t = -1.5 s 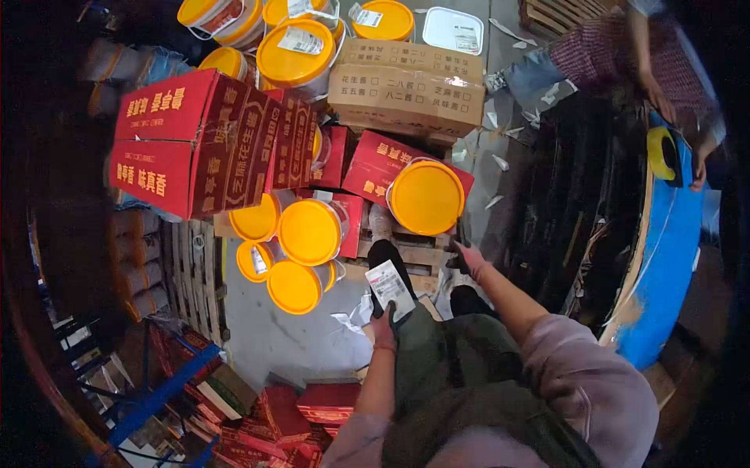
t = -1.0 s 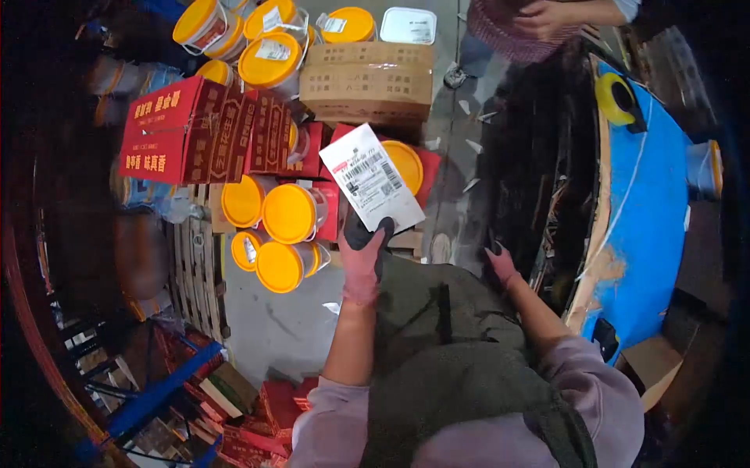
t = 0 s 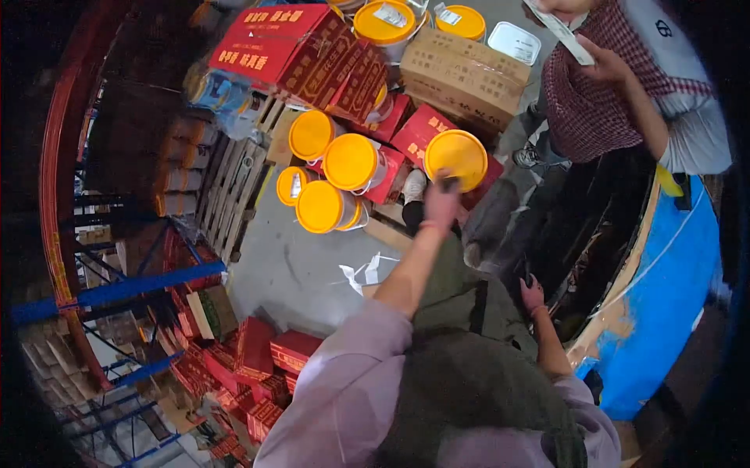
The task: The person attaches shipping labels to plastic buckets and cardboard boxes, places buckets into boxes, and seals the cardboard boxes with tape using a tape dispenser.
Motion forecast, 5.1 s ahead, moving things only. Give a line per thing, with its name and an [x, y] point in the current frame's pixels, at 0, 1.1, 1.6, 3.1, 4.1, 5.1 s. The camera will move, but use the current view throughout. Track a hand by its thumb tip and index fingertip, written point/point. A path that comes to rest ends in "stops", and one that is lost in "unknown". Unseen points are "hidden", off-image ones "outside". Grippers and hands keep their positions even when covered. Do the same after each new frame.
black utility knife: [527, 275] [383, 233] [373, 233] [645, 376] [358, 213] [508, 351]
white bucket with yellow lid: [325, 207] [316, 203] [336, 221] [651, 338] hidden [663, 336]
white bucket with yellow lid: hidden hidden [341, 204] [341, 204] [341, 216] [443, 310]
white shipping label: hidden hidden hidden [367, 223] [341, 207] [476, 331]
left hand: [459, 181]/[452, 174] [301, 202]/[289, 196] [310, 222]/[305, 210] [485, 379]/[513, 367] [328, 198]/[321, 196] [386, 276]/[411, 282]
right hand: [520, 280]/[530, 274] [374, 235]/[382, 233] [360, 239]/[361, 244] [640, 381]/[656, 379] [349, 219]/[365, 218] [484, 354]/[513, 343]

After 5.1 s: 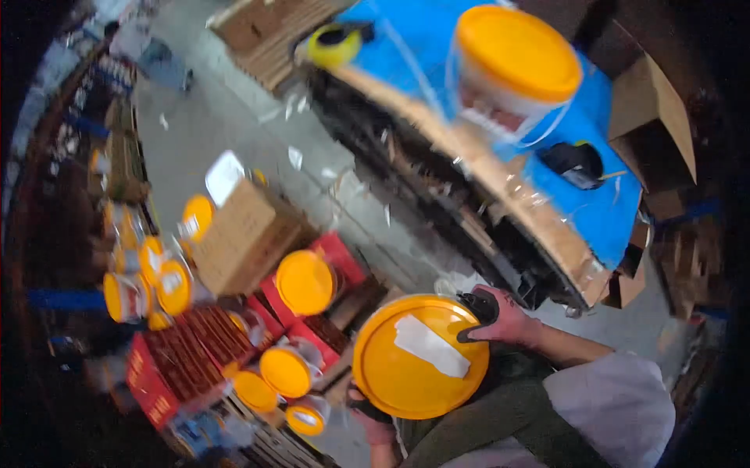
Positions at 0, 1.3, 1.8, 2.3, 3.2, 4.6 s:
black utility knife: [475, 304] [411, 15] [358, 41] [435, 27] [426, 21] [514, 38]
white bucket with yellow lid: [420, 357] [371, 80] [371, 68] [381, 58] [388, 71] [381, 73]
white shipping label: [430, 345] [367, 36] [390, 12] outside outside outside
white shipping label: hidden hidden hidden hidden [340, 11] [322, 32]
left hand: [348, 410]/[362, 391] [332, 70]/[309, 59] [337, 53]/[320, 39] [353, 28]/[359, 7] [341, 39]/[345, 25] [339, 29]/[336, 33]
right hand: [464, 339]/[470, 293] [412, 20]/[433, 1] [377, 48]/[380, 45] [418, 34]/[428, 11] [401, 25]/[411, 18] [510, 42]/[531, 16]

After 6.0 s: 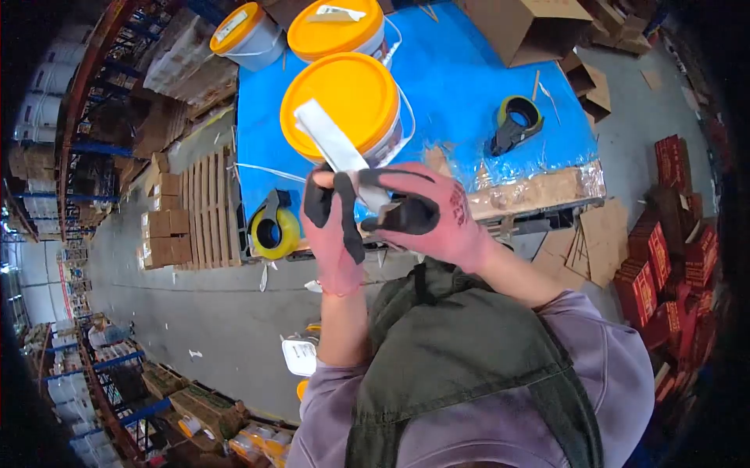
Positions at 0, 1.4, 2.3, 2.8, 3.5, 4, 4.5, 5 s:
black utility knife: [398, 219] [409, 193] [395, 119] [391, 12] [520, 87] [561, 95] [558, 135] [558, 135]
white bucket with yellow lid: [337, 29] [337, 29] [337, 29] [335, 28] [465, 57] [433, 57] stops
white bucket with yellow lid: [343, 111] [343, 111] [343, 111] [345, 111] [338, 96] [349, 5] [343, 0] [343, 0]
white shipping label: [337, 13] [337, 13] [337, 13] [333, 11] [470, 34] [469, 19] outside [438, 42]
white shipping label: [337, 150] [369, 187] [346, 132] [333, 110] [331, 105] [324, 7] stops
brown cardboard box with red print: [525, 28] [525, 28] [525, 28] [525, 28] [525, 28] [525, 28] [525, 28] [523, 2]
left hand: [345, 176]/[344, 180] [366, 231]/[351, 210] [320, 150]/[305, 138] [306, 125]/[282, 114] [321, 114]/[283, 122] [364, 6]/[339, 2] [442, 16]/[420, 6] [432, 61]/[406, 51]
right hand: [385, 231]/[380, 180] [383, 211]/[385, 176] [375, 137]/[389, 118] [366, 5]/[383, 1] [485, 66]/[506, 63] [545, 101]/[567, 88] [531, 154]/[525, 125] [554, 37]/[550, 29]

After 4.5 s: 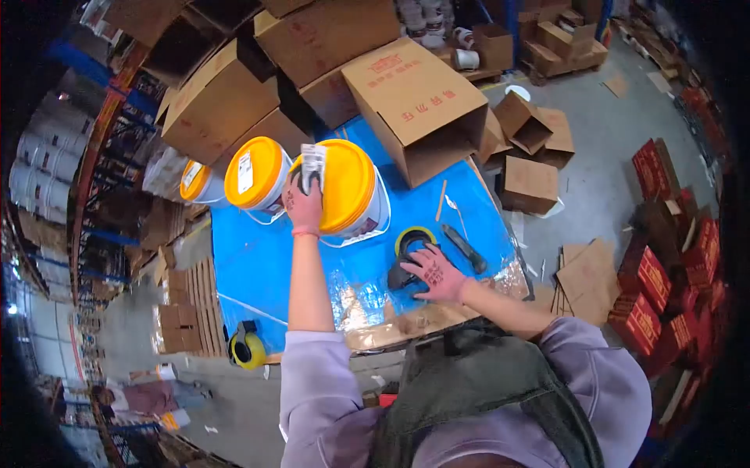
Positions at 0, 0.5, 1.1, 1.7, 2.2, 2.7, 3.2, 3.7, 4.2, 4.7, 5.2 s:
white shipping label: [312, 165] [305, 222] [254, 219] [265, 331] [215, 184] [193, 287] [308, 189] [244, 169] [231, 389] [211, 361] [337, 335]
brown cardboard box with red print: [416, 108] [414, 107] [361, 82] [223, 187] [250, 246] [270, 249] [302, 253] [305, 249] [290, 347] [251, 363] [247, 347]
black tape dispenser with tape roll: [410, 255] [406, 260] [406, 260] [406, 260] [406, 260] [415, 258] [444, 194] stops
left hand: [317, 180]/[301, 172] [307, 237]/[286, 234] [252, 238]/[252, 225] [255, 343]/[267, 326] [199, 248]/[177, 233] [189, 314]/[189, 293] [285, 230]/[275, 205] [238, 195]/[231, 192] [237, 392]/[239, 380] [205, 374]/[212, 363] [280, 390]/[259, 369]
right hand: [416, 289]/[406, 264] [417, 168]/[425, 148] [407, 195]/[395, 170] [297, 250]/[283, 232] [344, 294]/[337, 278] [417, 282]/[392, 269] [439, 206]/[425, 174] [447, 297]/[444, 274] [363, 265]/[352, 259] [298, 382]/[300, 338] [311, 392]/[291, 354]

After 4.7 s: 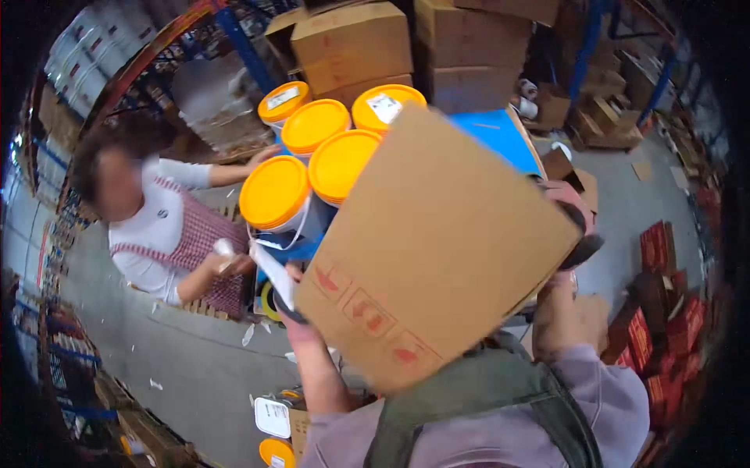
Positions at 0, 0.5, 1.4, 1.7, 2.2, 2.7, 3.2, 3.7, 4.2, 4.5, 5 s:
white shipping label: [274, 276] [477, 253] [511, 228] stops
brown cardboard box with red print: [431, 246] [491, 199] [471, 217] [462, 229] [456, 264] [459, 280] [471, 270] [476, 266] [454, 260] [441, 270] [525, 234]
black tape dispenser with tape roll: [527, 190] [527, 190] [527, 190] [523, 188] [506, 176] [425, 253] [448, 240] [438, 251] [536, 244] [516, 298] [512, 241]
left hand: [283, 281]/[300, 268] [496, 259]/[499, 222] [452, 278]/[449, 247] [467, 216]/[453, 177] [437, 256]/[425, 239] [354, 271]/[371, 262] [446, 264]/[412, 242] [363, 256]/[356, 252] [376, 303]/[362, 288] [350, 313]/[373, 291] [433, 235]/[424, 216]
right hand: [559, 220]/[533, 203] [538, 252]/[536, 208] [474, 267]/[465, 256] [530, 192]/[532, 174] [542, 178]/[527, 166] [471, 290]/[454, 245] [495, 269]/[477, 214] [500, 268]/[484, 223] [565, 256]/[546, 223] [543, 313]/[535, 279] [550, 239]/[539, 225]

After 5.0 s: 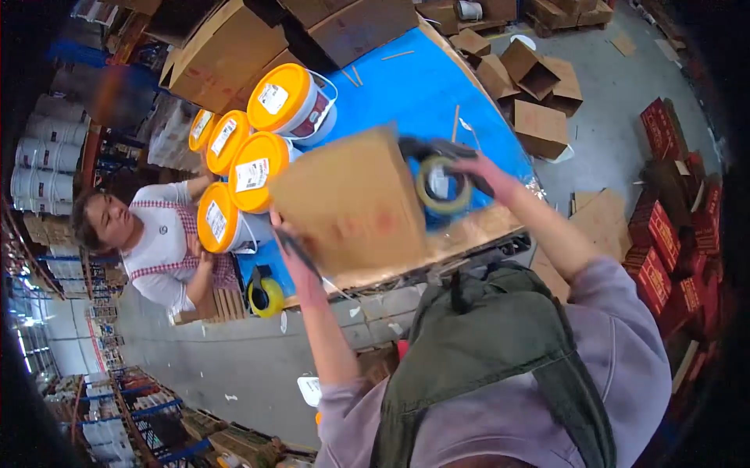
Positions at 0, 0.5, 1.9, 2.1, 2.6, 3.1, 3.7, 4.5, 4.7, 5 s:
brown cardboard box with red print: [349, 205] [388, 188] [352, 215] [356, 209] [368, 170] [388, 171] [373, 180] [369, 227] [380, 222] [355, 194]
black tape dispenser with tape roll: [438, 175] [449, 174] [444, 247] [454, 232] [475, 158] [482, 184] [422, 305] [446, 279] [472, 270] [456, 190]
left hand: [290, 226]/[285, 207] [437, 264]/[398, 230] [287, 229]/[287, 215] [286, 243]/[300, 222] [325, 207]/[282, 204] [451, 229]/[439, 173] [471, 192]/[462, 158] [291, 224]/[289, 216] [318, 248]/[322, 235] [280, 225]/[293, 199]
right hand: [452, 172]/[440, 157] [462, 174]/[447, 167] [467, 277]/[464, 229] [466, 259]/[467, 214] [475, 158]/[455, 136] [498, 185]/[479, 181] [416, 296]/[404, 265] [484, 314]/[457, 258] [496, 294]/[481, 254] [463, 200]/[455, 162]

